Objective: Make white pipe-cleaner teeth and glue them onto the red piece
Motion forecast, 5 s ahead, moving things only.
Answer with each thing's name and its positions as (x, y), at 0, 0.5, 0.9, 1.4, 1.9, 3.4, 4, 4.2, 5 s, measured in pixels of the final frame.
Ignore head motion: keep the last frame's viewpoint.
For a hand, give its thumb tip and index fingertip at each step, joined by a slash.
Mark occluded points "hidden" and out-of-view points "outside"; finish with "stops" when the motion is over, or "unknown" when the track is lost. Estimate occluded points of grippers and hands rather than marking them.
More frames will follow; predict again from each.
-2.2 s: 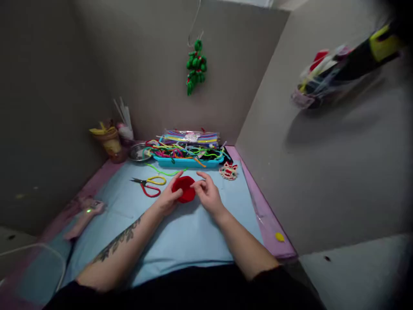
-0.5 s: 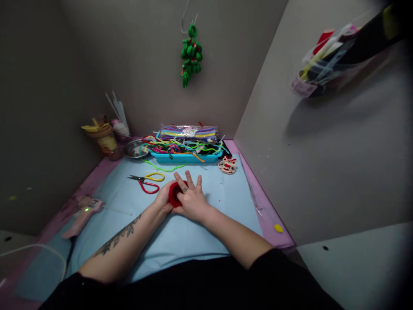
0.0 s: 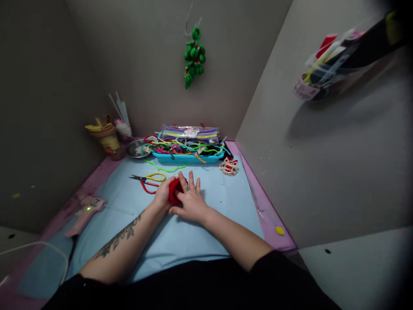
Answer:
red pipe-cleaner dome: (175, 192) (176, 191) (176, 188) (174, 189) (175, 191) (173, 187) (172, 187) (174, 184) (174, 179)
left hand: (176, 177)/(180, 178) (177, 179)/(182, 179) (174, 176)/(180, 173) (169, 174)/(180, 174) (174, 177)/(181, 179) (172, 175)/(176, 176) (167, 172)/(176, 173) (169, 173)/(176, 172) (164, 172)/(174, 173)
right hand: (169, 213)/(171, 190) (176, 208)/(173, 190) (171, 208)/(172, 184) (174, 203)/(172, 186) (175, 204)/(172, 187) (172, 207)/(170, 185) (176, 203)/(171, 187) (178, 197)/(171, 185) (176, 195)/(169, 187)

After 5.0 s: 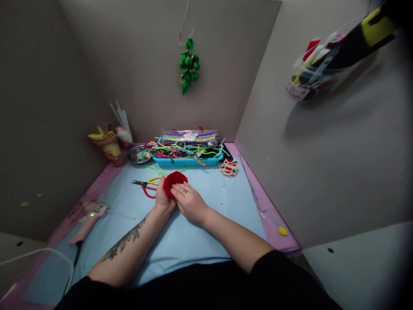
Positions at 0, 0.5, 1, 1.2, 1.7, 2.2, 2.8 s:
right hand: (177, 199)/(170, 191) (178, 202)/(172, 197) (176, 201)/(170, 195) (176, 201)/(170, 199) (176, 202)/(172, 194) (179, 202)/(172, 201) (178, 202)/(171, 195)

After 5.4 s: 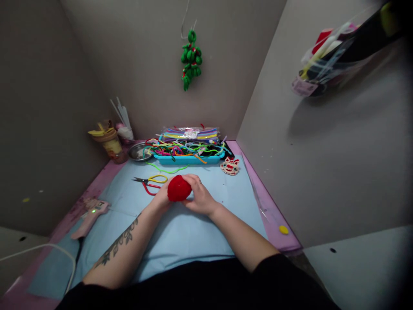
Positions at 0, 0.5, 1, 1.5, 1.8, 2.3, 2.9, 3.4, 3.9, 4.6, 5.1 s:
red pipe-cleaner dome: (179, 188) (183, 181) (186, 186) (186, 184) (187, 187) (187, 193) (188, 199) (188, 200) (187, 195) (186, 199) (186, 193)
left hand: (182, 184)/(184, 178) (176, 176)/(182, 173) (182, 182)/(186, 181) (183, 180)/(179, 171) (193, 201)/(189, 175) (179, 183)/(194, 182) (191, 187)/(194, 188) (191, 190)/(195, 190) (184, 180)/(193, 179) (192, 190)/(196, 190) (183, 181)/(190, 177)
right hand: (182, 200)/(182, 176) (181, 196)/(186, 169) (187, 191)/(184, 173) (192, 178)/(191, 170) (191, 181)/(191, 173) (186, 190)/(188, 175) (189, 188)/(190, 174) (186, 187)/(187, 185) (188, 188)/(190, 174) (185, 190)/(191, 174) (187, 188)/(188, 186)

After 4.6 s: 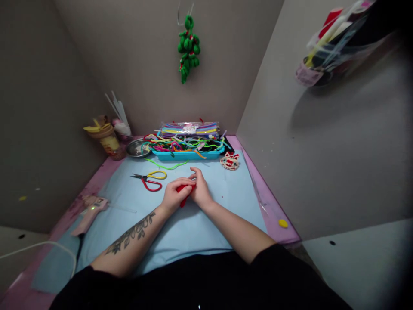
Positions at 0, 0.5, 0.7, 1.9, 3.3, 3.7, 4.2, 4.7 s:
red pipe-cleaner dome: (185, 195) (185, 189) (186, 190) (186, 190) (187, 191) (182, 187) (184, 187) (187, 191)
left hand: (191, 186)/(195, 186) (181, 177)/(189, 172) (186, 180)/(191, 179) (184, 180)/(189, 177) (188, 180)/(193, 182) (178, 174)/(186, 174) (178, 171)/(188, 170) (188, 181)/(195, 183)
right hand: (184, 186)/(190, 170) (186, 184)/(187, 182) (187, 184)/(191, 176) (189, 182)/(190, 173) (188, 180)/(193, 174) (183, 183)/(190, 173) (185, 182)/(187, 172) (188, 181)/(191, 168)

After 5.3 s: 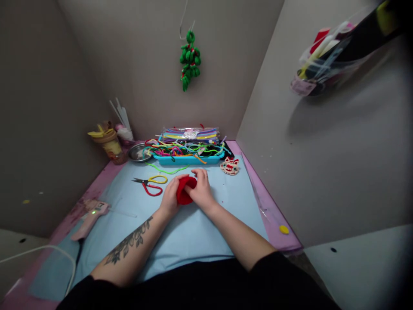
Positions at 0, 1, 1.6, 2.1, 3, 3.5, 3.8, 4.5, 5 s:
red pipe-cleaner dome: (186, 190) (185, 190) (186, 193) (181, 186) (184, 185) (188, 180) (184, 181) (183, 188) (183, 188)
left hand: (179, 178)/(188, 176) (180, 181)/(184, 176) (187, 192)/(194, 186) (170, 172)/(179, 173) (174, 175)/(186, 175) (181, 179)/(184, 172) (175, 177)/(179, 172) (168, 182)/(170, 174) (174, 196)/(177, 175)
right hand: (187, 184)/(191, 173) (186, 189)/(186, 184) (186, 188)/(191, 176) (184, 183)/(189, 179) (189, 178)/(193, 175) (195, 171)/(189, 172) (193, 176)/(193, 168) (202, 183)/(195, 178) (195, 188)/(188, 180)

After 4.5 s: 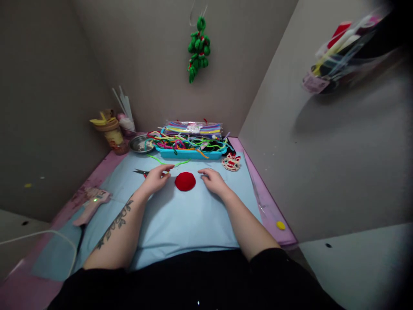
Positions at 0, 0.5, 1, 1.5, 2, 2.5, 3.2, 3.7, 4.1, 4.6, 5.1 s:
red pipe-cleaner dome: (185, 181) (185, 181) (182, 182) (182, 174) (189, 174) (188, 176) (189, 176) (189, 178) (194, 191) (189, 182) (188, 186)
left hand: (170, 174)/(172, 166) (175, 188)/(179, 168) (181, 194)/(182, 169) (173, 173)/(167, 162) (182, 176)/(180, 162) (186, 180)/(187, 169) (187, 181)/(189, 171) unknown
right hand: (203, 177)/(196, 172) (196, 182)/(189, 173) (188, 189)/(185, 173) (192, 175)/(192, 166) (193, 172)/(193, 176) (191, 177)/(187, 173) (194, 175)/(189, 172) (194, 177)/(191, 176) (195, 180)/(191, 173) (193, 183)/(189, 180) (191, 187)/(190, 186)

